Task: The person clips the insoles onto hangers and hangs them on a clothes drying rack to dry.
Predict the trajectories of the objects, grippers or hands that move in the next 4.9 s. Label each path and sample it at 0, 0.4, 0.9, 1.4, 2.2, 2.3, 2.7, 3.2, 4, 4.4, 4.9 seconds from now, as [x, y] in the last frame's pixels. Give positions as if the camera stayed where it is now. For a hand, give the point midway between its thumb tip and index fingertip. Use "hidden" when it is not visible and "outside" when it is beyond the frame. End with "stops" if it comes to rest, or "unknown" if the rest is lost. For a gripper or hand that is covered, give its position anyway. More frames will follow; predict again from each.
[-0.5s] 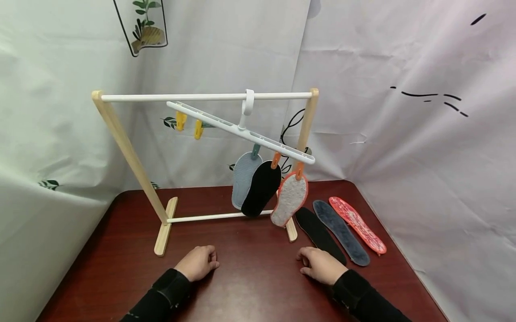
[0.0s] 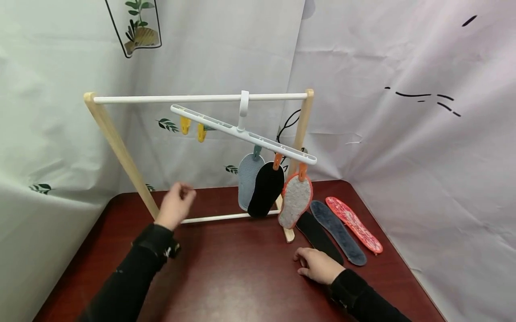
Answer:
white clip hanger: [241, 133] [241, 133] [241, 133] [241, 136] [245, 136] [245, 136] [249, 136] stops
black insole: [318, 238] [318, 238] [318, 238] [318, 238] [318, 238] [312, 240] [314, 243] [321, 248] [277, 245] [247, 233] [219, 226]
left hand: [193, 192] [174, 138] [184, 123] [182, 124] [181, 138] [182, 140] [186, 146] [187, 149] [189, 153] stops
right hand: [298, 271] [298, 271] [298, 272] [298, 271] [324, 240] [323, 242] [324, 240] [332, 244] [290, 242] [258, 232] [231, 227]

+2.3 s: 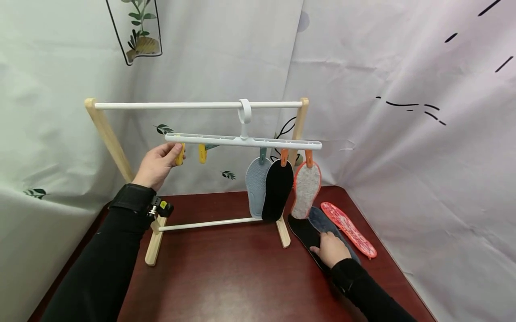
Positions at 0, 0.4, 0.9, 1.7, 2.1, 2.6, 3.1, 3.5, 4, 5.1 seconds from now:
black insole: [310, 241] [311, 244] [318, 249] [275, 246] [246, 235] [218, 230] [212, 221] [206, 217] [205, 217] [199, 194]
left hand: [181, 145] [185, 151] [186, 154] [188, 157] [189, 158] [191, 159] [191, 159] [192, 160] [192, 159] [184, 159]
right hand: [319, 246] [320, 244] [327, 248] [287, 245] [255, 236] [229, 231] [223, 224] [218, 221] [217, 221] [258, 237]

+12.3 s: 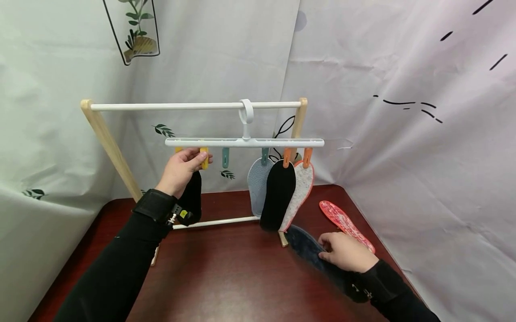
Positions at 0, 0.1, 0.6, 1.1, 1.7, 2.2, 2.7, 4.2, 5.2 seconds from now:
dark blue-gray insole: [317, 257] [316, 259] [286, 257] [246, 229] [227, 215] [224, 212] [220, 209] [212, 179] [212, 179]
left hand: [206, 150] [206, 150] [207, 151] [210, 153] [213, 155] [212, 156] [212, 155] [211, 218] [216, 265]
right hand: [322, 258] [321, 263] [293, 257] [253, 228] [237, 217] [233, 215] [232, 212] [274, 246] [303, 265]

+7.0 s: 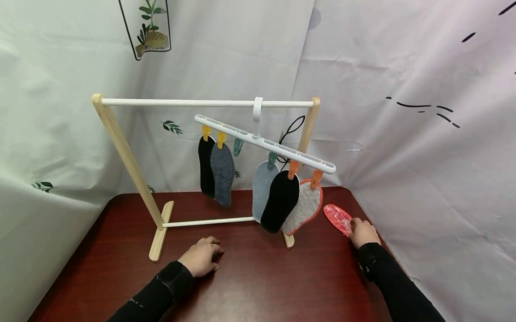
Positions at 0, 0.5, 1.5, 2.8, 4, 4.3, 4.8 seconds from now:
red patterned insole: [345, 224] [345, 236] [326, 265] [323, 305] [315, 306] [313, 307] [300, 285]
left hand: [219, 264] [220, 264] [220, 264] [227, 149] [241, 148] [242, 146] [245, 151]
right hand: [356, 229] [355, 232] [324, 255] [302, 283] [298, 292] [295, 292] [281, 271]

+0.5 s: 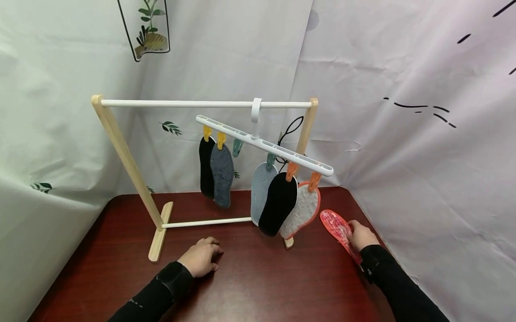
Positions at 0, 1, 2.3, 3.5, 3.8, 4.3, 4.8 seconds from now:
red patterned insole: [343, 234] [324, 263] [320, 301] [313, 302] [311, 303] [298, 282] [280, 241]
left hand: [219, 264] [220, 264] [226, 149] [240, 149] [241, 147] [244, 151] [247, 153]
right hand: [353, 232] [322, 255] [301, 283] [297, 291] [294, 292] [280, 271] [266, 235]

